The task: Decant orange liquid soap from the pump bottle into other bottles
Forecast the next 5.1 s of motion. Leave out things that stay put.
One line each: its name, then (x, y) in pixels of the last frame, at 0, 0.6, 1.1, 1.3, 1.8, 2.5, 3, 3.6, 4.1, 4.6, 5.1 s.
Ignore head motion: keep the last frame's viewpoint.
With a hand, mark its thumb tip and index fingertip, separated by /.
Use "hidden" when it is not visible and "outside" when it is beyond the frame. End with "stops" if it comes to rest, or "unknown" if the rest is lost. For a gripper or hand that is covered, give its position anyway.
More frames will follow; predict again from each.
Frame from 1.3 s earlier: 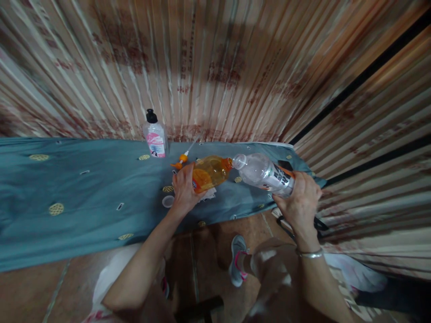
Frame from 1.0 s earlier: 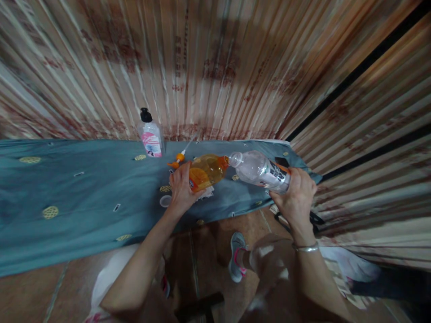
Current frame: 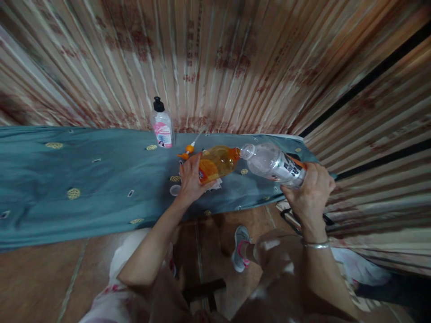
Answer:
right hand: (289, 182)/(303, 161) (284, 183)/(303, 162) stops

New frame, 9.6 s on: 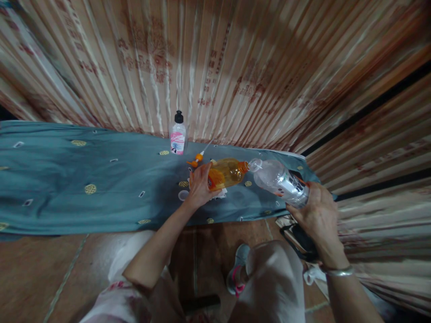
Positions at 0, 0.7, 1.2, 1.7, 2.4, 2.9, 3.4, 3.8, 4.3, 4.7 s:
large clear plastic bottle with orange and white label: (280, 181) (280, 182) (280, 182) (280, 182) (268, 189) (266, 228) (272, 227) (264, 216) (269, 222) (275, 225)
right hand: (287, 200)/(305, 181) (288, 200)/(305, 182) (288, 200)/(305, 182) (288, 201)/(304, 182) (269, 210)/(282, 195) (254, 254)/(253, 241) (261, 262)/(257, 238) (263, 249)/(258, 231) (272, 254)/(265, 229) (280, 257)/(273, 233)

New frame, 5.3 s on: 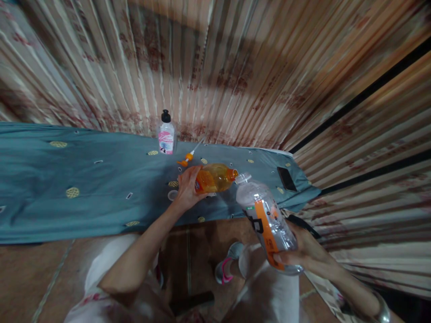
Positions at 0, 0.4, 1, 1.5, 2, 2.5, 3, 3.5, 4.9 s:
large clear plastic bottle with orange and white label: (268, 223) (270, 223) (274, 222) (276, 222) stops
right hand: (273, 253)/(266, 226) (275, 251)/(267, 221) (279, 250)/(272, 222) (282, 251)/(274, 223) (283, 249)/(277, 226) (286, 249)/(278, 227) stops

